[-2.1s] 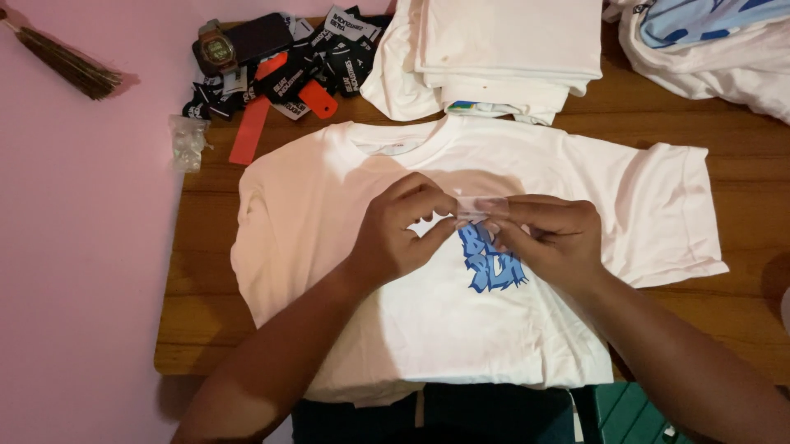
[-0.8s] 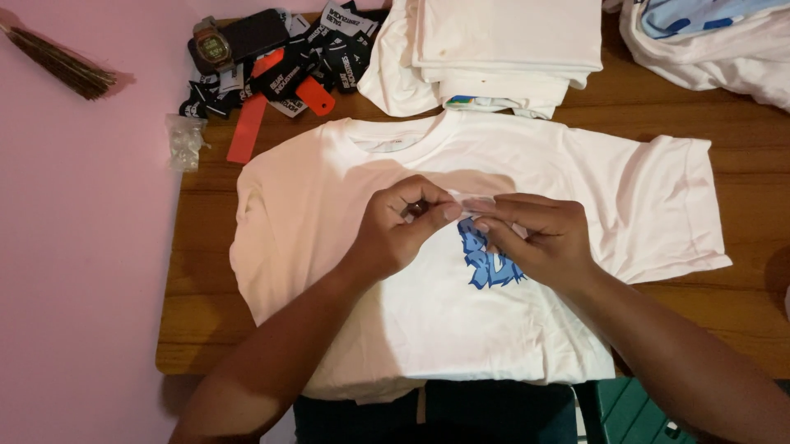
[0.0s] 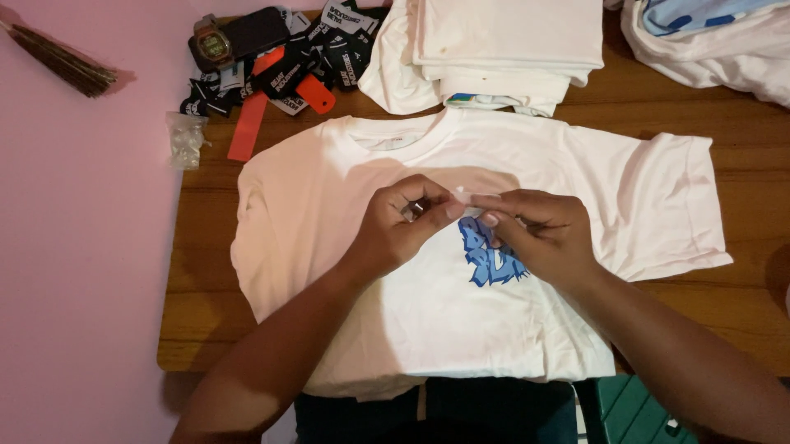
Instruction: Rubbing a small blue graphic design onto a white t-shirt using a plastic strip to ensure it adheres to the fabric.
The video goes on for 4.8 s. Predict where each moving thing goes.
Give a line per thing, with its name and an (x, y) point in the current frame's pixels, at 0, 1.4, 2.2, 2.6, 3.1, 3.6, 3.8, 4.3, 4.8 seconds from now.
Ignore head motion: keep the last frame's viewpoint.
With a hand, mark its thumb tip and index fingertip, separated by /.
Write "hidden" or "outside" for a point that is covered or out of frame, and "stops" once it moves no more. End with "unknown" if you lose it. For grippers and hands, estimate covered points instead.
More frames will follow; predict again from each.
right hand: (490, 216)/(475, 198) (498, 200)/(482, 190) (490, 219)/(470, 206) (486, 221)/(468, 207) (484, 221)/(468, 218) (480, 233)/(468, 213) (485, 226)/(470, 210) (496, 212)/(480, 194) (497, 212)/(480, 192)

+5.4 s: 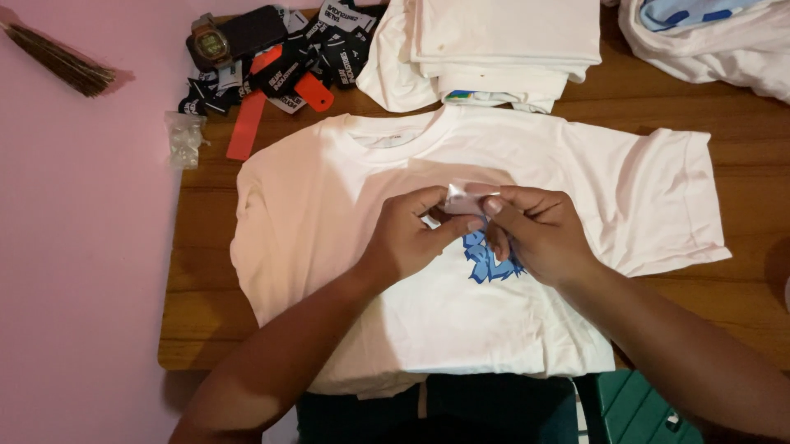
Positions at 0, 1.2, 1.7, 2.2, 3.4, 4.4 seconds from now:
clear plastic tape strip: (470, 199) (474, 196) (472, 209) (475, 209) (457, 211) (458, 212)
left hand: (472, 220)/(466, 207) (468, 220)/(452, 162) (467, 212)/(471, 199) (467, 213)/(474, 200) (462, 218)/(473, 179) (465, 228)/(463, 180)
right hand: (492, 206)/(472, 192) (489, 209)/(475, 191) (481, 224)/(463, 212) (482, 225)/(462, 215) (479, 227)/(461, 207) (475, 232)/(457, 209)

